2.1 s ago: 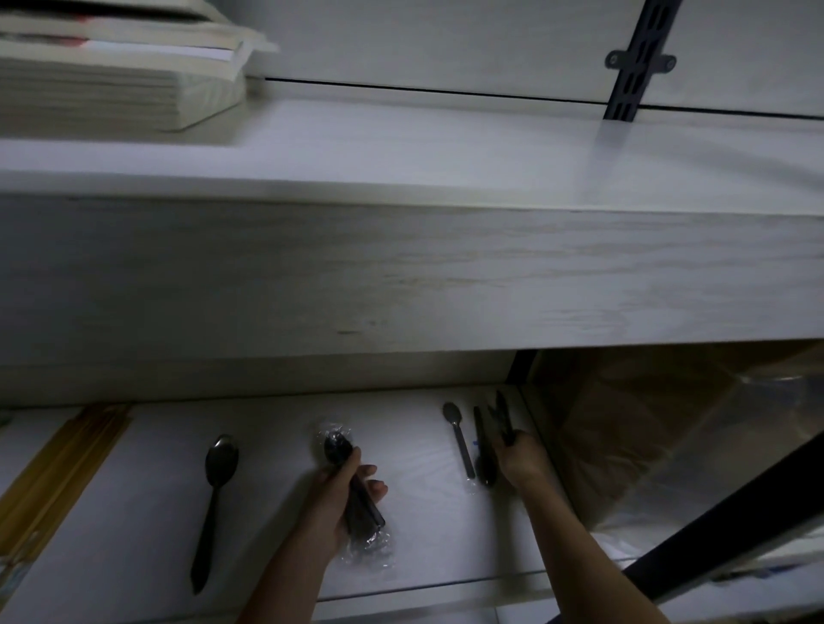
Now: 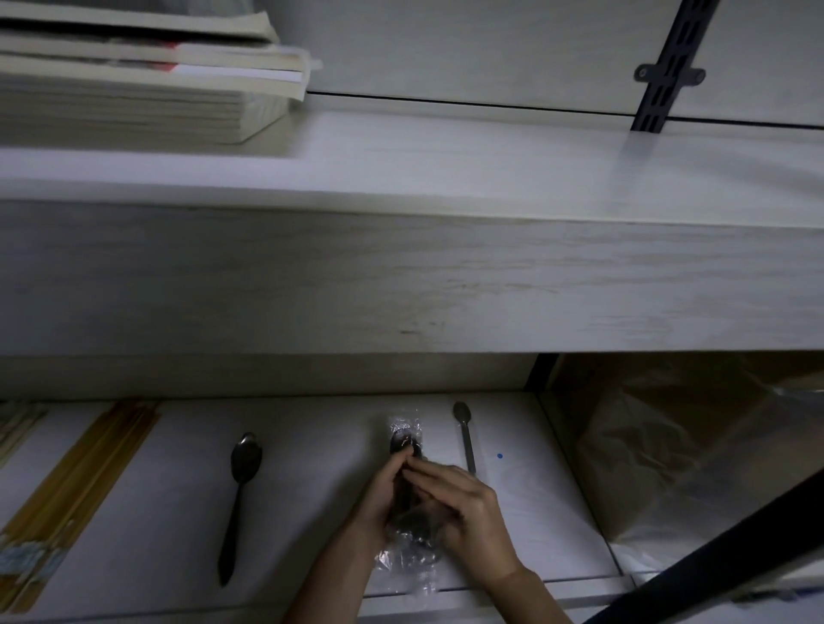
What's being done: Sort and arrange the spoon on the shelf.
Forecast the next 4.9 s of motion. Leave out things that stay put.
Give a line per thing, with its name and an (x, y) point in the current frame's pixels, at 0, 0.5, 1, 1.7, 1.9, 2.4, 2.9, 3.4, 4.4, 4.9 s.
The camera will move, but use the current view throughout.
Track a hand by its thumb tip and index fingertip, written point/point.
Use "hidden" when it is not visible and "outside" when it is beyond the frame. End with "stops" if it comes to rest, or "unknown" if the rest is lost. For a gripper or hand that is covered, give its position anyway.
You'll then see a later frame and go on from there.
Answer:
small wrapped gray spoon: (466, 437) (466, 437) (466, 437) (411, 439) (383, 456) hidden hidden hidden hidden hidden
wrapped dark metal spoon: hidden (424, 485) (459, 458) (446, 448) (421, 470) (439, 483) (443, 492) (418, 497) hidden hidden
wrapped shiny metal spoon: hidden (427, 479) (463, 455) (449, 445) (425, 468) (443, 481) (456, 491) (434, 497) (421, 493) hidden

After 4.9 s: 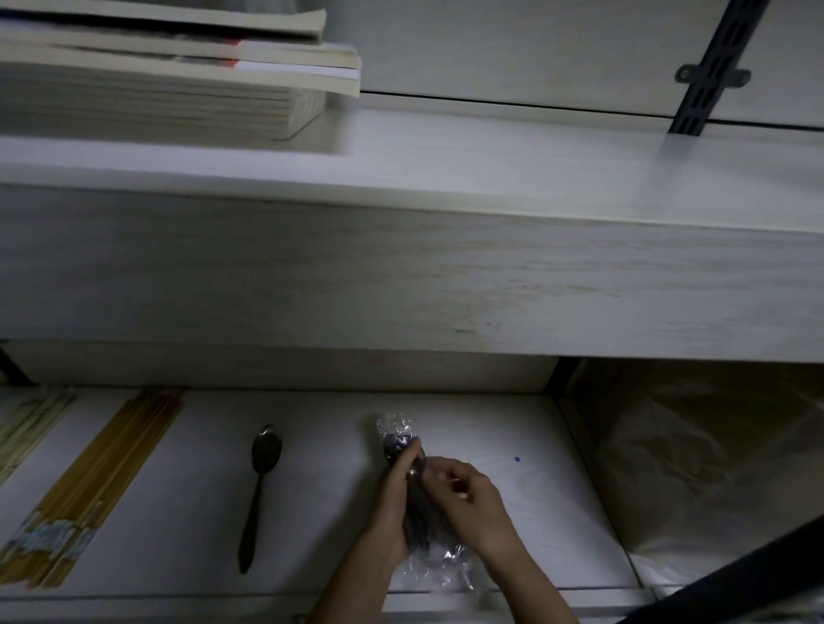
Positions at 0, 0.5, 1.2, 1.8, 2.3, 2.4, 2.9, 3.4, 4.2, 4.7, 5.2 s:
bundle of plastic-wrapped spoons: (417, 499) (414, 495) (409, 498) (408, 499) (398, 492) (397, 491) (399, 488) (399, 484) (413, 483) (422, 487) (419, 474)
wrapped shiny metal spoon: hidden hidden hidden hidden (459, 473) (472, 455) hidden hidden hidden hidden hidden
left hand: (429, 443)/(451, 478) (419, 436)/(426, 461) (405, 438)/(420, 470) (404, 440)/(416, 470) (392, 439)/(409, 458) (393, 441)/(408, 459) (401, 447)/(414, 456) (375, 429)/(421, 451) (437, 443)/(431, 448) (432, 448)/(438, 442) (431, 459)/(429, 450)
right hand: (423, 468)/(415, 465) (443, 502)/(452, 521) (436, 508)/(445, 511) (437, 501)/(434, 510) (472, 472)/(466, 484) (476, 465)/(465, 463) (408, 526)/(407, 459) (420, 493)/(412, 441) (406, 534)/(397, 532) (404, 500)/(396, 512) (411, 490)/(423, 473)

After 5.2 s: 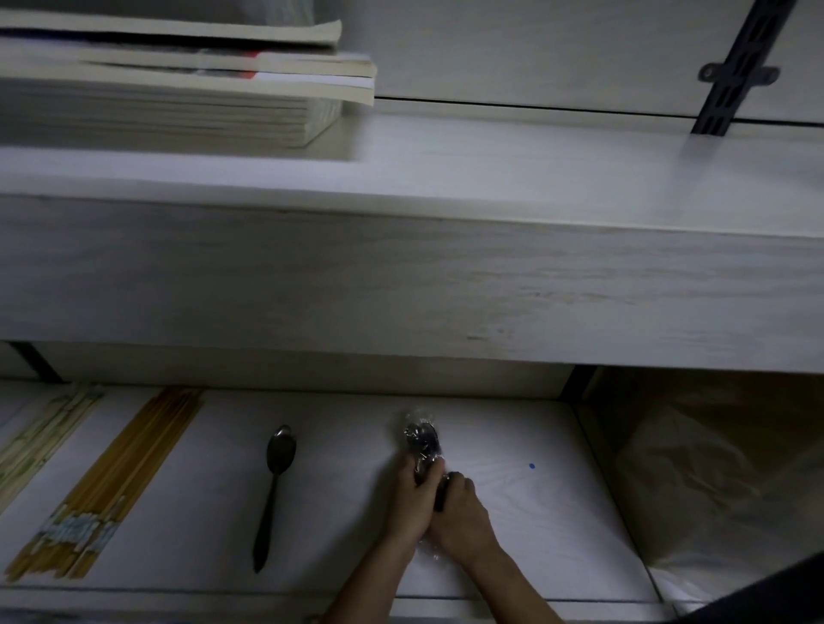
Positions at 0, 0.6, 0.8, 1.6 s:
bundle of plastic-wrapped spoons: (431, 479) (451, 487) (454, 486) (470, 488)
left hand: (444, 463)/(442, 454) (439, 479)/(424, 442) (450, 478)/(428, 438) (453, 489)/(437, 438)
right hand: (423, 494)/(436, 477) (450, 474)/(457, 451) (460, 473)/(476, 451) (486, 465)/(480, 453)

